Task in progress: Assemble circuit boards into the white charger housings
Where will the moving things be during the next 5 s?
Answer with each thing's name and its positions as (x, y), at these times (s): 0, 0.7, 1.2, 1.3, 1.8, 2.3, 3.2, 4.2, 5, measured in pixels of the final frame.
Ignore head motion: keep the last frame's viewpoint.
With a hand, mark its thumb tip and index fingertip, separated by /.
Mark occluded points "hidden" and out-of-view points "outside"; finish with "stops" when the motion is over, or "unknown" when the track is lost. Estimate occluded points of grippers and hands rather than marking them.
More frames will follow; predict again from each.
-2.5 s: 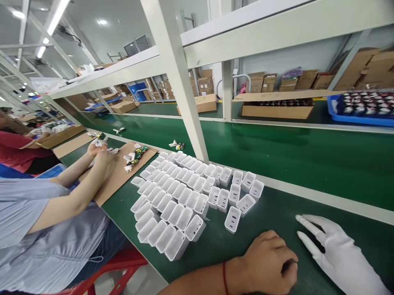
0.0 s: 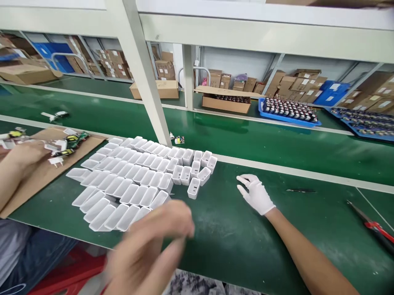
white charger housing: (194, 188) (235, 207) (239, 216) (241, 216) (230, 198) (227, 196) (224, 197) (224, 197) (220, 197)
circuit board with white plug cap: (177, 139) (177, 139) (177, 139) (183, 138) (212, 148) (235, 177) (231, 183) (229, 182) (225, 183)
left hand: (192, 208)/(191, 195) (237, 222)/(237, 214) (242, 231)/(241, 198) (244, 232)/(242, 198) (232, 208)/(229, 189) (231, 205)/(228, 183) (228, 205)/(227, 184) (228, 205)/(228, 185) (230, 204)/(224, 182)
right hand: (239, 185)/(237, 177) (240, 185)/(238, 178) (206, 146)/(201, 135) (202, 148)/(196, 139) (240, 156)/(246, 142) (240, 205)/(251, 164) (236, 207)/(246, 169) (234, 206)/(242, 170) (225, 191)/(219, 178)

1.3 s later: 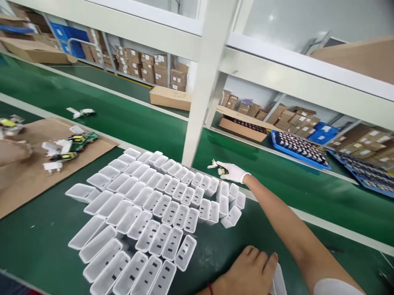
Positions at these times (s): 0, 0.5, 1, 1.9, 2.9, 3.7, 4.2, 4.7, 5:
white charger housing: (278, 281) (267, 255) (267, 255) (263, 254) (261, 253) (259, 254) (254, 256) (247, 245) (252, 251)
circuit board with white plug cap: (220, 170) (290, 211) (330, 263) (298, 253) (297, 252) (292, 252) (290, 260) (284, 243) (284, 247)
left hand: outside/(277, 254) (272, 272)/(267, 243) (274, 270)/(273, 239) (268, 267)/(269, 238) (267, 266)/(268, 238) (271, 265)/(266, 236) (267, 265)/(260, 238) (260, 256)/(245, 229) (262, 256)/(249, 230)
right hand: (223, 176)/(217, 163) (285, 205)/(282, 184) (303, 283)/(304, 222) (292, 281)/(307, 233) (285, 276)/(299, 231) (272, 252)/(253, 224) (275, 248)/(251, 226) (282, 251)/(255, 225) (279, 252)/(252, 231)

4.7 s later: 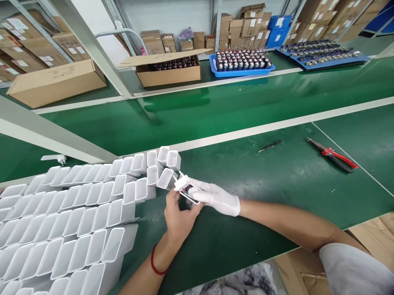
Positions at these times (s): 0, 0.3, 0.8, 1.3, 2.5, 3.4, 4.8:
white charger housing: (190, 195) (192, 198) (195, 196) (210, 189) (235, 188) (232, 179) hidden
circuit board with white plug cap: (185, 188) (188, 191) (192, 188) (206, 185) (229, 184) (231, 164) hidden
white charger housing: (167, 179) (167, 179) (167, 179) (167, 179) (167, 179) (167, 179) (172, 187)
left hand: (200, 198)/(180, 186) (200, 197)/(182, 184) (202, 198)/(183, 186) (210, 204)/(198, 183) (209, 202)/(209, 201) (202, 203)/(203, 184) (189, 191)/(185, 181)
right hand: (191, 193)/(178, 180) (192, 194)/(180, 186) (203, 191)/(195, 186) (205, 199)/(195, 196) (218, 187)/(215, 182) (212, 190)/(209, 177) unknown

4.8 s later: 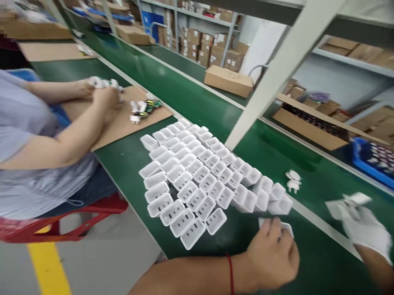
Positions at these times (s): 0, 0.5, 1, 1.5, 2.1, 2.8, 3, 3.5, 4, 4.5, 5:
white charger housing: (277, 229) (294, 246) (291, 246) (292, 253) (296, 251) (295, 251) (300, 258) (302, 266) (299, 266) (299, 258) (300, 255)
circuit board with white plug cap: (293, 180) (315, 189) (346, 201) hidden (370, 288) (362, 293) (340, 286) (312, 279) (302, 274) (292, 257) (311, 258)
left hand: (290, 251)/(291, 238) (303, 273)/(307, 247) (290, 273)/(305, 248) (284, 268)/(300, 235) (302, 272)/(303, 241) (309, 273)/(291, 245) (307, 284)/(311, 248) (300, 284)/(316, 256) (297, 284)/(315, 258) (305, 284)/(311, 253) (311, 286)/(304, 243)

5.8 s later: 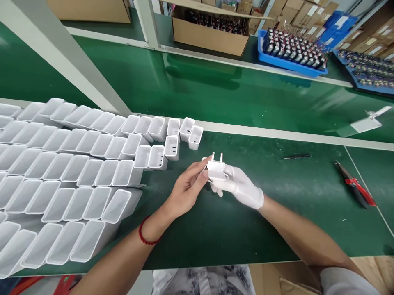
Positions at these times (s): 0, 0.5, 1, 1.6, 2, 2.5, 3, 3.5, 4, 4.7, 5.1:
circuit board with white plug cap: (216, 170) (214, 168) (209, 176) (206, 168) (207, 170) (210, 173) (212, 173) stops
red-handled pliers: (355, 185) (355, 185) (355, 185) (355, 185) (355, 185) (345, 171) (349, 177) (261, 167) (241, 165) (247, 179) (246, 183)
left hand: (207, 173)/(213, 158) (204, 171)/(209, 156) (214, 184)/(214, 164) (206, 169)/(207, 163) (209, 172)/(208, 166) (213, 178)/(208, 164) (212, 177)/(211, 166) (212, 179)/(212, 167) stops
right hand: (212, 183)/(215, 187) (209, 179)/(205, 177) (210, 179)/(199, 172) (219, 186)/(210, 174) (222, 193)/(211, 177) (341, 178)/(345, 168) (345, 179)/(348, 176) (260, 162)/(254, 156) (242, 159)/(233, 164) (248, 174)/(239, 181) (249, 178)/(238, 185)

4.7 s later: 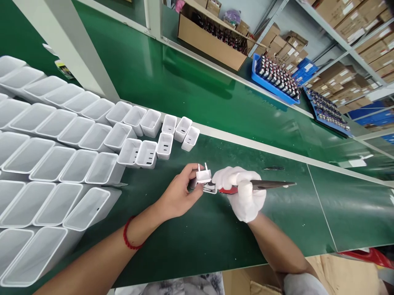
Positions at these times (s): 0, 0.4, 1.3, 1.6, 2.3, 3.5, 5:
white charger housing: (209, 187) (209, 188) (208, 187) (210, 187) (210, 186) (221, 166) (255, 126)
circuit board with white plug cap: (205, 179) (205, 179) (204, 177) (206, 178) (206, 178) (212, 152) (263, 115)
red-handled pliers: (254, 186) (254, 190) (251, 191) (256, 188) (276, 176) hidden (237, 174)
white charger housing: (190, 138) (190, 138) (190, 138) (190, 138) (190, 138) (190, 138) (199, 168)
left hand: (205, 185)/(205, 173) (204, 185)/(205, 173) (204, 183)/(204, 171) (204, 183)/(204, 171) (205, 182)/(205, 170) (195, 165)/(203, 166) (201, 179)/(200, 152)
right hand: (248, 181)/(238, 187) (249, 185)/(238, 191) (244, 185)/(235, 191) (247, 184)/(238, 188) (261, 166)/(251, 163) (225, 151)/(213, 154) (226, 116)/(234, 108)

